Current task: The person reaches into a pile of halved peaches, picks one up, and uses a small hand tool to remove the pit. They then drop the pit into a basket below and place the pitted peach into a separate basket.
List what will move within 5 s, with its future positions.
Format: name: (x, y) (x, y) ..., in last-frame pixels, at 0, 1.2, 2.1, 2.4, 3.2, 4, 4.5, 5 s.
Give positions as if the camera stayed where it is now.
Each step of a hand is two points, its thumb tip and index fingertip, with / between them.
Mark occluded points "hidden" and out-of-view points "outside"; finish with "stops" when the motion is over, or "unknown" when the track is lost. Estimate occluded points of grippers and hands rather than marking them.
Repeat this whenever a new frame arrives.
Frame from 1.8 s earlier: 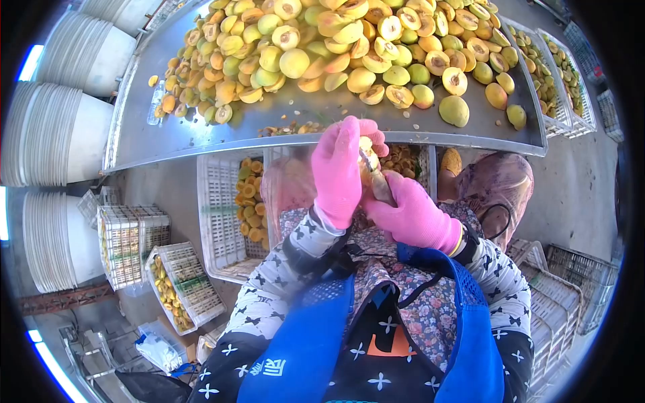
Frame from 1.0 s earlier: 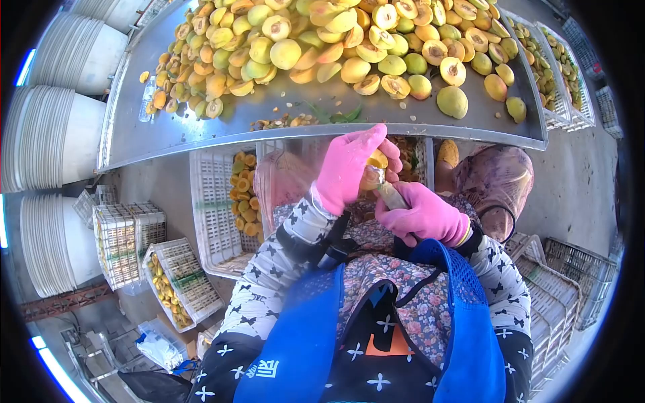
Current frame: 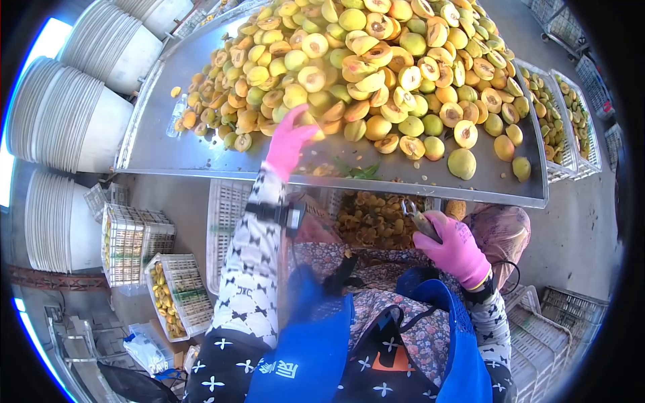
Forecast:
metal pitting tool with wooden handle: (420, 221) (383, 239) (402, 235) (413, 234) (405, 217) (424, 203) (406, 216) (394, 228)
yellow peach half: (310, 129) (378, 209) hidden hidden hidden hidden hidden hidden
yellow peach half: hidden hidden hidden (351, 151) (343, 161) (395, 208) (385, 203) (381, 207)
left hand: (313, 128)/(309, 107) (363, 182)/(378, 182) (318, 118)/(314, 112) (346, 137)/(344, 124) (350, 155)/(356, 137) (375, 195)/(393, 169) (369, 190)/(390, 169) (380, 188)/(387, 179)
right hand: (418, 237)/(423, 217) (370, 263)/(376, 252) (399, 252)/(410, 241) (409, 249)/(417, 236) (395, 235)/(402, 214) (399, 225)/(402, 209) (404, 229)/(413, 216) (389, 244)/(400, 231)

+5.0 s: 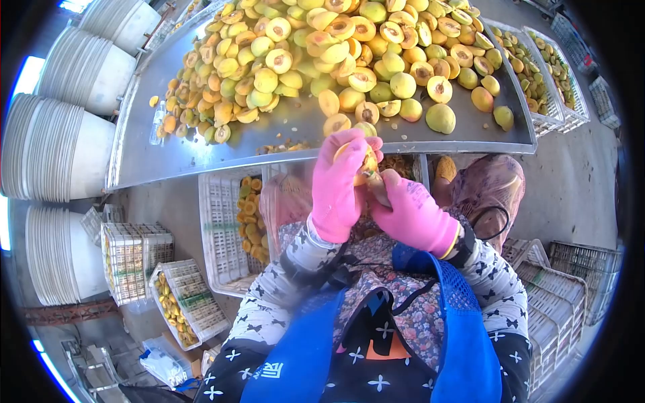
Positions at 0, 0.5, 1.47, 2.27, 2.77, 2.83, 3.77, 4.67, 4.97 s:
metal pitting tool with wooden handle: (376, 184) (363, 186) (389, 213) (396, 156) (379, 171) (379, 173) (376, 201) (459, 184) (478, 178)
yellow peach half: (357, 162) (355, 162) (271, 188) hidden hidden hidden hidden hidden hidden
yellow-orange peach half: (337, 125) (337, 125) (337, 125) (339, 123) (353, 156) (353, 159) (359, 172) hidden hidden
left hand: (352, 141)/(359, 134) (327, 134)/(358, 142) (279, 178)/(280, 167) (342, 119)/(337, 104) (341, 134)/(351, 123) (344, 137)/(352, 126) (349, 133)/(371, 142) (447, 131)/(454, 106) (451, 119)/(448, 95)
right hand: (374, 202)/(383, 187) (365, 207)/(372, 186) (394, 231)/(399, 218) (390, 176)/(397, 151) (376, 184)/(385, 167) (379, 186)/(388, 172) (369, 225)/(366, 226) (443, 196)/(454, 176) (460, 189)/(470, 172)

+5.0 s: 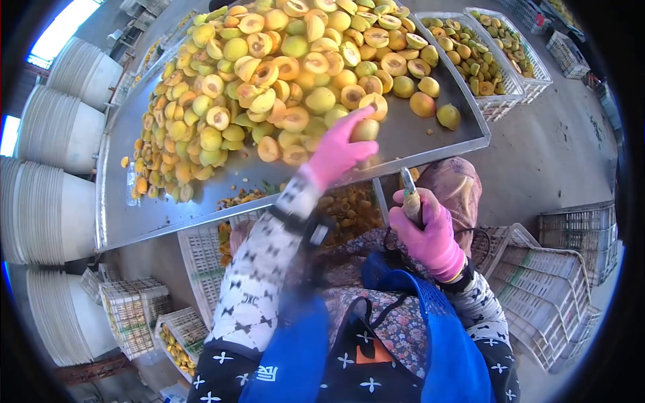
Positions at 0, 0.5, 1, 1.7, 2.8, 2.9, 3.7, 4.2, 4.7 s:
metal pitting tool with wooden handle: (411, 200) (326, 212) (311, 234) (307, 243) (345, 214) (357, 227) (357, 219) (306, 213) (308, 229)
small orange peach half: hidden (284, 161) (284, 161) (284, 161) (284, 161) (284, 161) (290, 156) (264, 213) (267, 220)
left hand: (375, 146)/(373, 118) (268, 193)/(291, 177) (272, 198)/(285, 185) (274, 199)/(300, 194) (261, 152)/(247, 148) (278, 148)/(253, 138) (304, 160)/(283, 138) (278, 196)/(282, 179) (265, 197)/(280, 187)
right hand: (392, 216)/(402, 196) (327, 226)/(328, 205) (309, 252)/(311, 240) (305, 267)/(308, 266) (348, 230)/(361, 217) (359, 240)/(369, 226) (361, 232)/(363, 215) (308, 227)/(304, 202) (309, 247)/(312, 233)

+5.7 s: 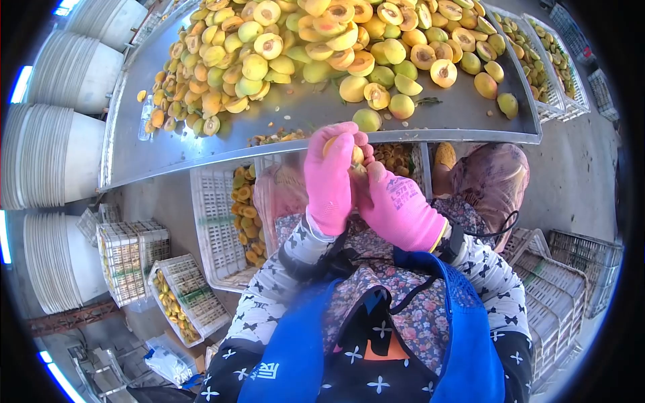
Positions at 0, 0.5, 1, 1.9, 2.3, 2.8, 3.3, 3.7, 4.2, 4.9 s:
metal pitting tool with wooden handle: (360, 181) (360, 192) (383, 208) (412, 156) (367, 164) (371, 182) (362, 185) (360, 201) (357, 223) (423, 175)
yellow peach half: hidden hidden hidden (318, 119) (332, 154) (359, 176) (343, 177) (336, 183) (288, 219) hidden
left hand: (346, 138)/(350, 128) (327, 135)/(353, 142) (255, 177)/(253, 170) (287, 101)/(317, 79) (331, 144)/(338, 113) (358, 148)/(357, 123) (341, 143)/(351, 150) (325, 149)/(341, 157) (282, 201)/(294, 196) (271, 56)/(245, 52)
right hand: (359, 195)/(367, 181) (355, 214)/(358, 202) (389, 225)/(397, 215) (404, 185)/(415, 155) (368, 188)/(367, 154) (365, 197)/(375, 177) (351, 203)/(359, 202) (348, 201)/(346, 195) (366, 252)/(368, 245) (418, 192)/(423, 179)

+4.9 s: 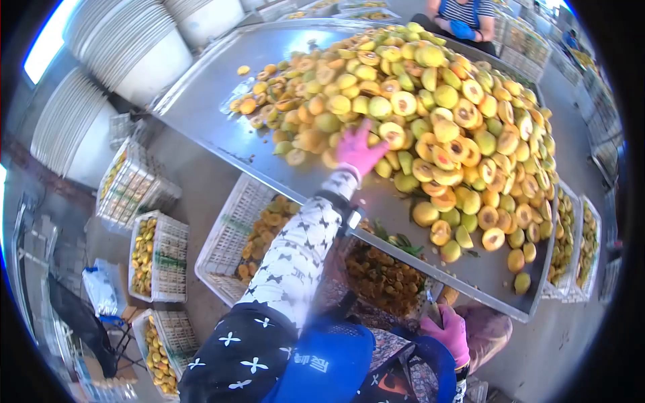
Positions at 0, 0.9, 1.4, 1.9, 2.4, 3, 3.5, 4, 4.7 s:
metal pitting tool with wooden handle: (434, 310) (426, 277) (432, 298) (412, 306) (406, 305) (409, 324) (410, 310) (422, 321) (422, 283)
yellow-orange peach half: hidden (378, 192) (427, 287) (422, 288) (413, 287) (417, 304) (283, 253) hidden hidden
yellow-green peach half: hidden hidden (358, 213) (358, 213) (358, 213) (358, 213) (358, 213) (362, 206) (408, 259)
left hand: (387, 147)/(367, 123) (358, 176)/(381, 167) (427, 270)/(442, 261) (422, 268)/(431, 263) (417, 259)/(422, 264) (431, 287)/(433, 297) (311, 220)/(310, 208) (368, 208)/(370, 194) (396, 247)/(420, 231)
right hand: (424, 320)/(432, 312) (415, 291)/(427, 272) (423, 305)/(437, 300) (395, 317)/(404, 310) (393, 315)/(404, 313) (393, 340)/(390, 336) (408, 317)/(416, 312) (419, 329)/(429, 324) (412, 294)/(429, 275)

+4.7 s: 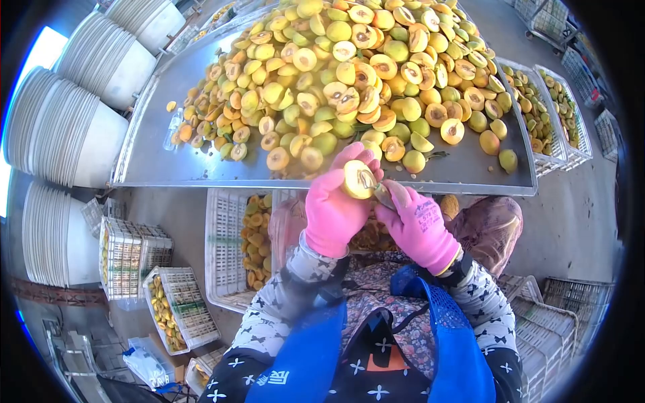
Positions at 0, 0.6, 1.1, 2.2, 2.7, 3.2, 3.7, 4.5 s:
metal pitting tool with wooden handle: (384, 195) (380, 206) (376, 217) (373, 228) (363, 232) (368, 242) (419, 211) (387, 230)
yellow-green peach half: (358, 179) (357, 199) (362, 198) (368, 204) (355, 207) (336, 233) hidden hidden
orange peach half: (278, 158) (278, 158) (278, 158) (278, 158) (278, 158) (278, 158) (280, 158) (352, 202)
left hand: (333, 171)/(354, 147) (347, 175)/(360, 159) (356, 182)/(366, 164) (368, 180)/(376, 176) (352, 176)/(371, 179) (343, 212)/(352, 215) (284, 157)/(268, 151) (340, 188)/(353, 177)
right hand: (380, 211)/(385, 184) (378, 220)/(385, 200) (373, 231)/(379, 219) (367, 251)/(365, 249) (358, 252)/(359, 245) (366, 266)/(363, 260) (417, 223)/(422, 212) (383, 245)/(388, 222)

